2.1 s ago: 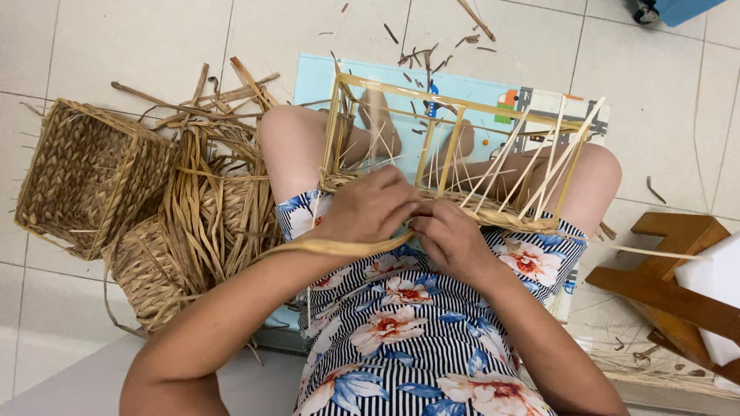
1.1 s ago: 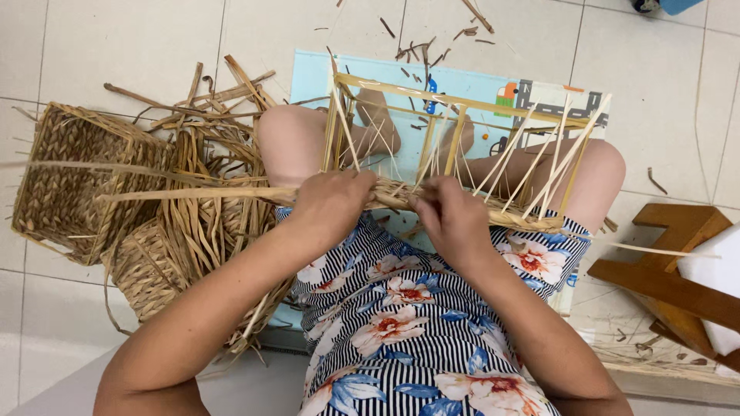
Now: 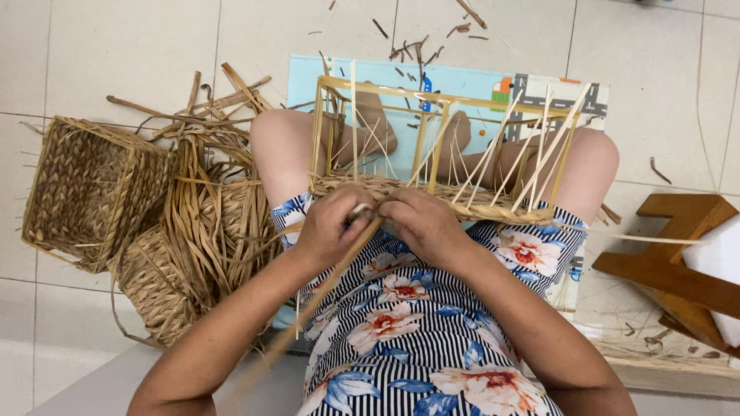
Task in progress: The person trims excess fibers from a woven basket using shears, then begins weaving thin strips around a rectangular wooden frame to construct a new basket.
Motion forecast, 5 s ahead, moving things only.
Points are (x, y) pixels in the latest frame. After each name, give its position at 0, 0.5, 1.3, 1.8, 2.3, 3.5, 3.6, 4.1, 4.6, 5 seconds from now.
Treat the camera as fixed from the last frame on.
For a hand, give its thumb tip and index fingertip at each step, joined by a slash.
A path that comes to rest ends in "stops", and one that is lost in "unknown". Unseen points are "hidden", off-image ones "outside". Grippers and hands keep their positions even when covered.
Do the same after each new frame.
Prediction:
rectangular basket frame, partly woven: (442, 155) (439, 154) (465, 155) (476, 158) (468, 163) (465, 158) (464, 157) (473, 157) (465, 154) (465, 154)
long dried fiber strand: hidden hidden hidden hidden hidden hidden hidden hidden (196, 226) (336, 232)
left hand: (378, 217)/(372, 208) (353, 222)/(357, 205) (348, 185)/(349, 184) (307, 203)/(311, 192) (403, 201)/(400, 197) (301, 242)/(305, 243) (268, 240)/(268, 241) (264, 217)/(261, 220) (202, 253)/(203, 231) (251, 254)/(272, 240)
right hand: (390, 224)/(383, 210) (376, 203)/(375, 196) (412, 196)/(417, 187) (402, 201)/(406, 196) (410, 219)/(409, 213) (412, 196)/(413, 193) (413, 198)/(413, 191) (449, 211)/(461, 207) (372, 245)/(362, 235) (429, 223)/(424, 216)

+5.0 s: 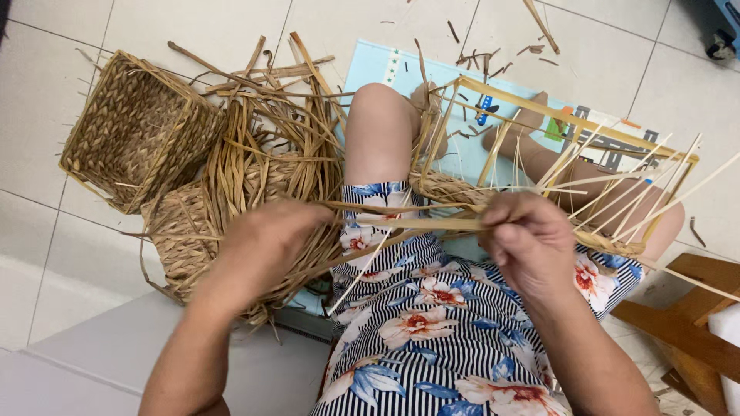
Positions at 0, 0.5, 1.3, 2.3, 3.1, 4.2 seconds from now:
long dried fiber strand: (399, 224) (403, 227) (372, 211) (357, 192) (395, 282) (345, 179)
left hand: (308, 229)/(332, 220) (407, 245)/(414, 205) (430, 213)/(428, 206) (418, 184)/(417, 179) (432, 205)/(436, 195) (403, 225)/(403, 201)
right hand: (496, 234)/(490, 226) (451, 235)/(439, 225) (456, 228)/(458, 217) (460, 196)/(467, 191) (446, 216)/(446, 205) (432, 187)/(427, 178)

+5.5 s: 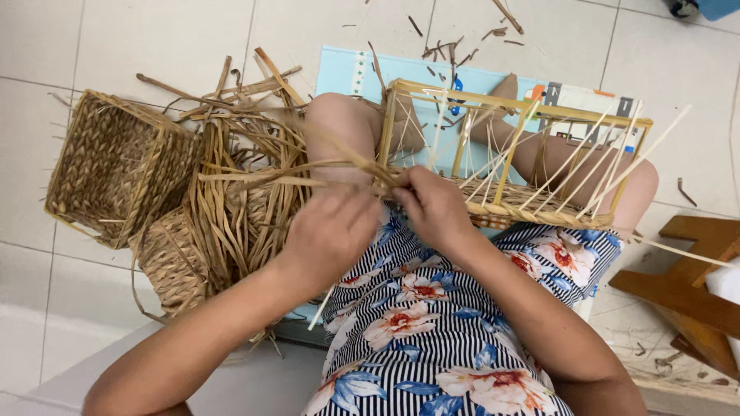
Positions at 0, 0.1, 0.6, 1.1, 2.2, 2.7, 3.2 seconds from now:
long dried fiber strand: (330, 144) (334, 131) (321, 189) (321, 190) (399, 103) (377, 138) (360, 136)
left hand: (365, 222)/(371, 204) (358, 213)/(364, 195) (366, 192)/(373, 181) (390, 140)/(383, 136) (354, 192)/(361, 171) (324, 190)/(326, 179) (290, 196)/(291, 193)
right hand: (395, 194)/(400, 187) (400, 200)/(406, 194) (404, 222)/(403, 214) (397, 223)/(398, 212) (387, 198)/(385, 191) (391, 193)/(396, 134) (391, 190)/(386, 175)

